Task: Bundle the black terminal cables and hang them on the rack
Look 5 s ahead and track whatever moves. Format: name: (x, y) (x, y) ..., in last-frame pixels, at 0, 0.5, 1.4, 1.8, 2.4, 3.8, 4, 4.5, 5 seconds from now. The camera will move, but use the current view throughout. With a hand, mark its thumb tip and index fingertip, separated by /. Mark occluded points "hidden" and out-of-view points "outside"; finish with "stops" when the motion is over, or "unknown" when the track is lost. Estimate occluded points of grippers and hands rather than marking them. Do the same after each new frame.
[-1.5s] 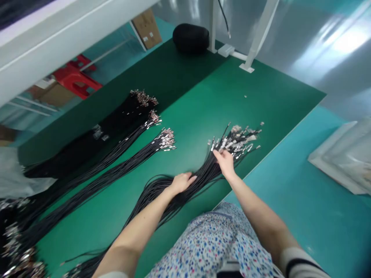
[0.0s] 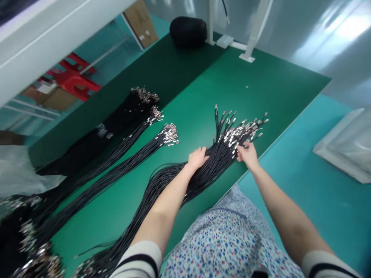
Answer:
large bundle of black terminal cables: (174, 184) (179, 182) (172, 181) (172, 184) (168, 183) (165, 192) (163, 191) stops
left hand: (208, 155)/(207, 149) (194, 138)/(190, 138) (203, 141)/(200, 144) (209, 150)/(207, 149) (193, 145)/(196, 148) (201, 163)/(205, 169) (211, 170)/(213, 174) (212, 166)/(214, 171) (205, 154)/(206, 153)
right hand: (238, 145)/(243, 143) (220, 161)/(223, 158) (231, 177)/(220, 159) (233, 182)/(218, 164) (225, 150)/(218, 143) (213, 158)/(208, 158) (210, 163)/(206, 160) (215, 156)/(212, 155) (206, 169)/(207, 173)

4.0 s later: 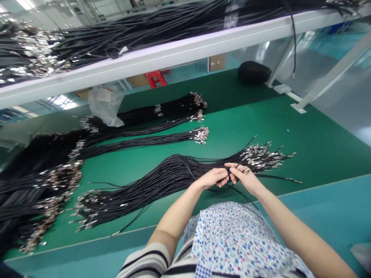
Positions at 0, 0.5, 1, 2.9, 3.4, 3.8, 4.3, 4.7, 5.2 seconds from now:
large bundle of black terminal cables: (179, 171) (178, 170) (178, 170) (178, 170) (178, 170) (178, 170) (153, 175) (151, 175) (141, 183)
left hand: (229, 173)/(228, 180) (231, 171)/(229, 178) (231, 157)/(230, 159) (235, 191)/(233, 188) unknown
right hand: (232, 166)/(228, 164) (237, 164)/(234, 164) (224, 170)/(222, 175) (232, 171)/(223, 173) unknown

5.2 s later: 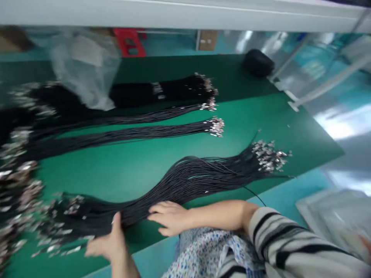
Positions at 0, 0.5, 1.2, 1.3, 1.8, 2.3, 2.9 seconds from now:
large bundle of black terminal cables: (171, 189) (188, 173) (202, 174) (202, 172) (214, 183) (186, 210) (178, 222)
right hand: (160, 228)/(150, 218) (256, 176)/(251, 179) (253, 170)/(248, 169) (255, 169)/(249, 168) (268, 162)/(262, 152) (172, 199)/(203, 145) unknown

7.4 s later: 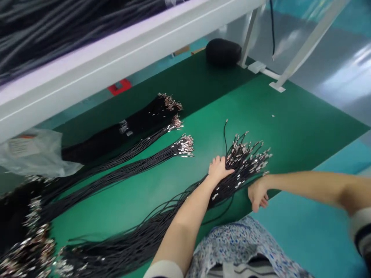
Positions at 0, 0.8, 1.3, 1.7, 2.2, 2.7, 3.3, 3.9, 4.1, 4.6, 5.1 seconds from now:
large bundle of black terminal cables: (177, 216) (167, 220) (159, 236) stops
small bunch of black terminal cables: hidden (223, 215) (226, 212) (248, 231) (242, 241) (240, 245) (236, 238) (202, 221) (199, 212) (194, 208) (207, 210)
left hand: (234, 170)/(225, 159) (205, 177)/(203, 177) (216, 229)/(215, 230) (249, 233)/(250, 234) (238, 216)/(241, 211) (216, 198)/(219, 199) (220, 195)/(222, 193) (179, 180)/(180, 187) (176, 175)/(178, 181) (181, 170)/(183, 176) (208, 172)/(204, 171)
right hand: (238, 184)/(242, 191) (228, 199)/(230, 205) (234, 187)/(230, 183) (248, 194)/(239, 192) (240, 196)/(230, 193) (228, 196)/(221, 196) (221, 195)/(215, 182) (220, 159)/(219, 162) (219, 145)/(222, 149) (218, 154)/(220, 153) (224, 162)/(229, 162)

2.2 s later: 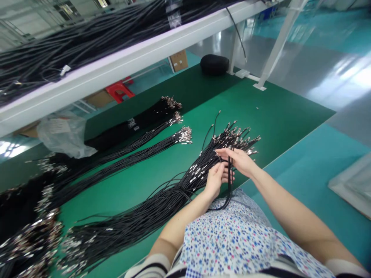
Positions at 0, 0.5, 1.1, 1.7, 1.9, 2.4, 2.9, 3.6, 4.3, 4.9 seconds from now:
small bunch of black terminal cables: (230, 184) (229, 188) (226, 185) (199, 179) (197, 174) (193, 174) (204, 181) (201, 170) (200, 182) (192, 188)
left hand: (226, 165)/(230, 167) (208, 155)/(212, 158) (212, 153)/(214, 156) (179, 150)/(181, 155) (177, 148)/(179, 152) (182, 147)/(183, 152) (205, 152)/(201, 151) (197, 146)/(194, 146) (188, 149)/(193, 154) (172, 157)/(175, 168)
right hand: (226, 149)/(219, 151) (218, 153)/(214, 158) (212, 153)/(208, 148) (213, 139)/(213, 142) (213, 130)/(215, 133) (212, 136)/(214, 134) (217, 142)/(222, 142) (200, 138)/(202, 143) (202, 183)/(208, 189) (213, 156)/(213, 161)

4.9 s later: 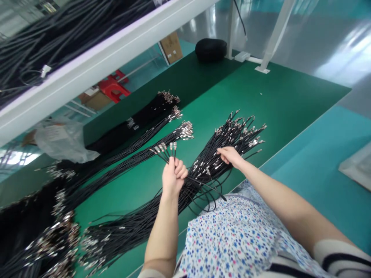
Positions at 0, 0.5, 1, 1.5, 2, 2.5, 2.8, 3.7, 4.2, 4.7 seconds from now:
small bunch of black terminal cables: (197, 185) (198, 177) (198, 172) (185, 177) (203, 179) (204, 172) (204, 172) (200, 183) (194, 187) (196, 187)
left hand: (173, 155)/(177, 166) (179, 149)/(183, 157) (182, 150)/(185, 158) (168, 149)/(173, 156) (202, 155)/(202, 151) (197, 147)/(198, 152) (200, 144)/(199, 150) (199, 153)/(201, 151) (187, 156)/(189, 153) (191, 152)/(193, 157)
right hand: (217, 149)/(217, 154) (211, 144)/(214, 149) (201, 154)/(203, 158) (205, 138)/(208, 141) (196, 153)/(202, 157) (233, 151)/(236, 154) (219, 155)/(221, 159) (208, 170)/(214, 176) (193, 162)/(193, 163) (191, 163)/(192, 171)

